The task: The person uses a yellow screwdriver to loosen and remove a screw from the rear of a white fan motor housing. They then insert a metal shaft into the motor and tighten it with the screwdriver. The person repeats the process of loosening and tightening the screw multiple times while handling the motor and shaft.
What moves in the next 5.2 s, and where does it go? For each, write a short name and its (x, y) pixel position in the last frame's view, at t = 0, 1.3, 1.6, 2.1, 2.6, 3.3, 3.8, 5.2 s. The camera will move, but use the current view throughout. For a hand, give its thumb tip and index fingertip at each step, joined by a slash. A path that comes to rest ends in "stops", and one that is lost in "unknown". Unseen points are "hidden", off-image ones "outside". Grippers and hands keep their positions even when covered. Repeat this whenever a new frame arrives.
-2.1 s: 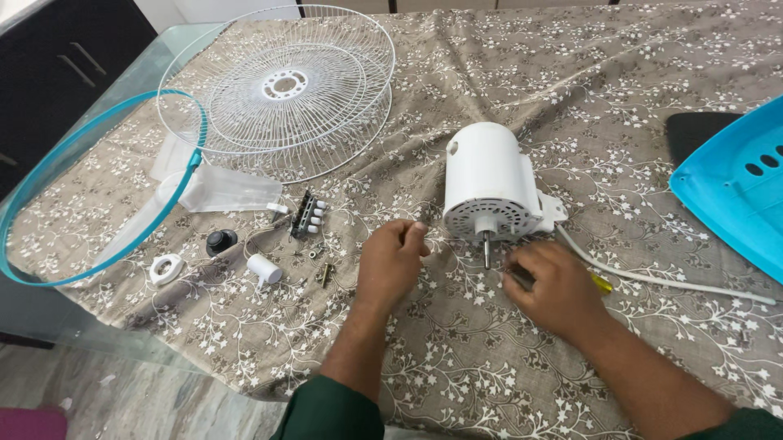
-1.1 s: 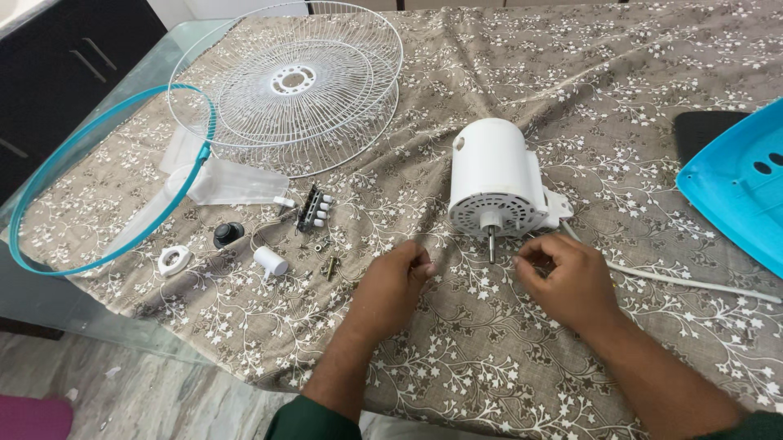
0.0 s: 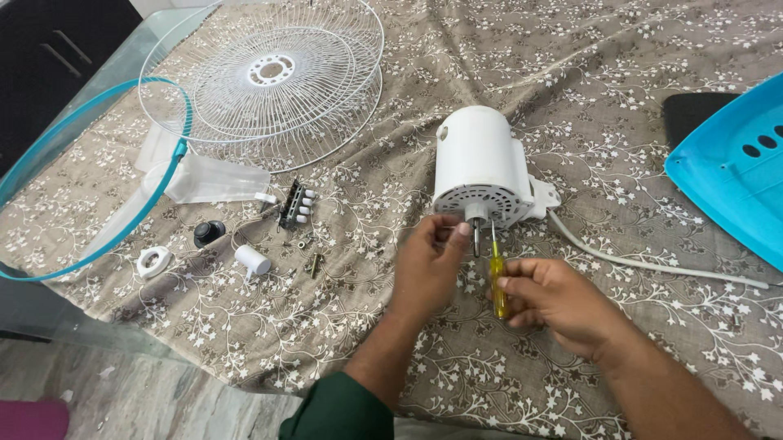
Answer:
yellow screwdriver: (497, 271) (502, 271) (510, 274) (517, 263) (509, 262) stops
left hand: (468, 229)/(462, 229) (481, 244)/(475, 239) (485, 244)/(486, 254) (484, 228)/(486, 248) (479, 227)/(486, 243) (480, 227)/(482, 244) (479, 229)/(477, 249) (479, 233)/(481, 251)
right hand: (502, 278)/(494, 284) (509, 270)/(493, 274) (520, 268)/(499, 269) (525, 254)/(509, 268) (516, 246)/(499, 267) (522, 240)/(500, 256) (518, 238)/(498, 259) (509, 253)/(502, 266)

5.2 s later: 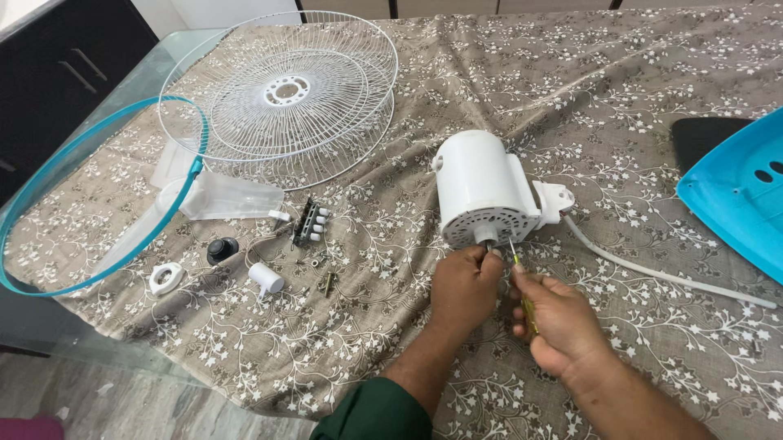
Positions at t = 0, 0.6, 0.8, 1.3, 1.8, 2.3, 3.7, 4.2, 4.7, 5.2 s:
yellow screwdriver: (521, 280) (524, 287) (524, 275) (525, 283) (521, 279) (501, 321) (277, 326) (290, 322) (367, 301) (375, 293)
left hand: (493, 254)/(494, 272) (497, 256)/(495, 273) (499, 257)/(496, 274) (497, 257)/(495, 274) (500, 256)/(502, 275) (479, 263)/(496, 276) (248, 289)/(272, 299) (275, 289)/(266, 286) (363, 255)/(350, 249) (454, 244)/(416, 207)
right hand: (522, 274)/(514, 286) (527, 267)/(518, 284) (534, 262)/(516, 277) (532, 269)/(523, 285) (529, 268)/(517, 280) (508, 300)/(488, 313) (401, 286)/(400, 280) (427, 300)/(421, 296) (530, 279)/(527, 275) (543, 264)/(551, 237)

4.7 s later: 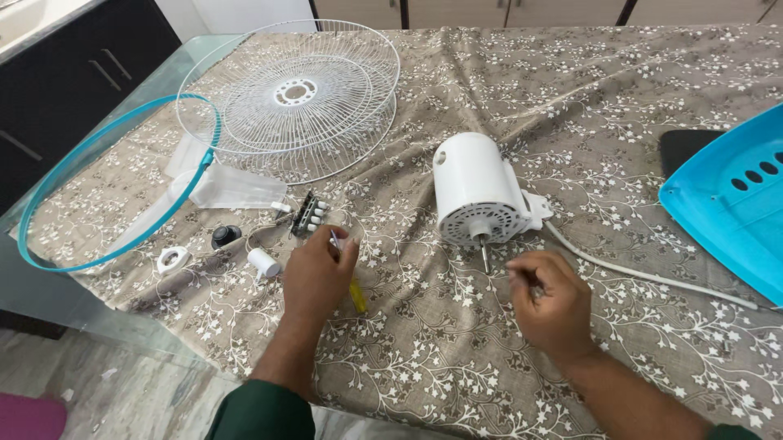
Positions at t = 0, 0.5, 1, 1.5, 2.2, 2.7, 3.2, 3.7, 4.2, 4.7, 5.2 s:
yellow screwdriver: (354, 286) (362, 278) (371, 269) stops
white fan motor with cord: (477, 192) (477, 192) (477, 188) (475, 194) (467, 187) (471, 195) (484, 211) (489, 216) (496, 222) (504, 232) (502, 227)
left hand: (355, 244)/(343, 239) (440, 236)/(407, 201) (467, 212)/(441, 173) (454, 192)/(435, 166) (437, 180)/(423, 162) (445, 178)/(435, 162) (459, 178)/(443, 156) (492, 221)/(491, 194) (493, 205)/(497, 203) (506, 201)/(509, 200) (502, 205)/(505, 207)
right hand: (512, 272)/(509, 269) (527, 260)/(537, 234) (515, 256)/(531, 207) (520, 247)/(532, 193) (551, 202)/(518, 213) (537, 172)/(519, 204) (551, 202)/(529, 235) (560, 208)/(530, 246) (551, 240)/(525, 263) (526, 255)/(521, 275) (537, 273)/(551, 248)

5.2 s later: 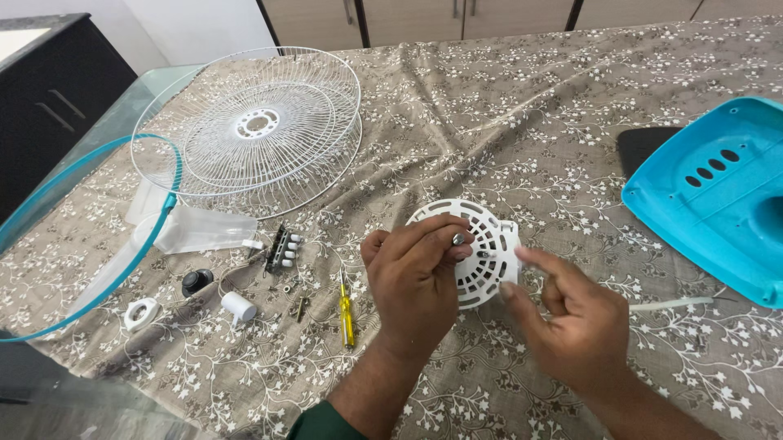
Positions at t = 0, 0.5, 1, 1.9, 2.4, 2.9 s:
left hand: (465, 234)/(469, 235) (475, 244)/(473, 235) (475, 243)/(474, 233) (480, 243)/(472, 233) (472, 238)/(464, 223) (472, 248)/(469, 240)
right hand: (510, 293)/(522, 266) (493, 268)/(503, 262) (501, 274)/(504, 243) (524, 241)/(520, 253) (555, 275)/(546, 267) (497, 327)/(470, 298)

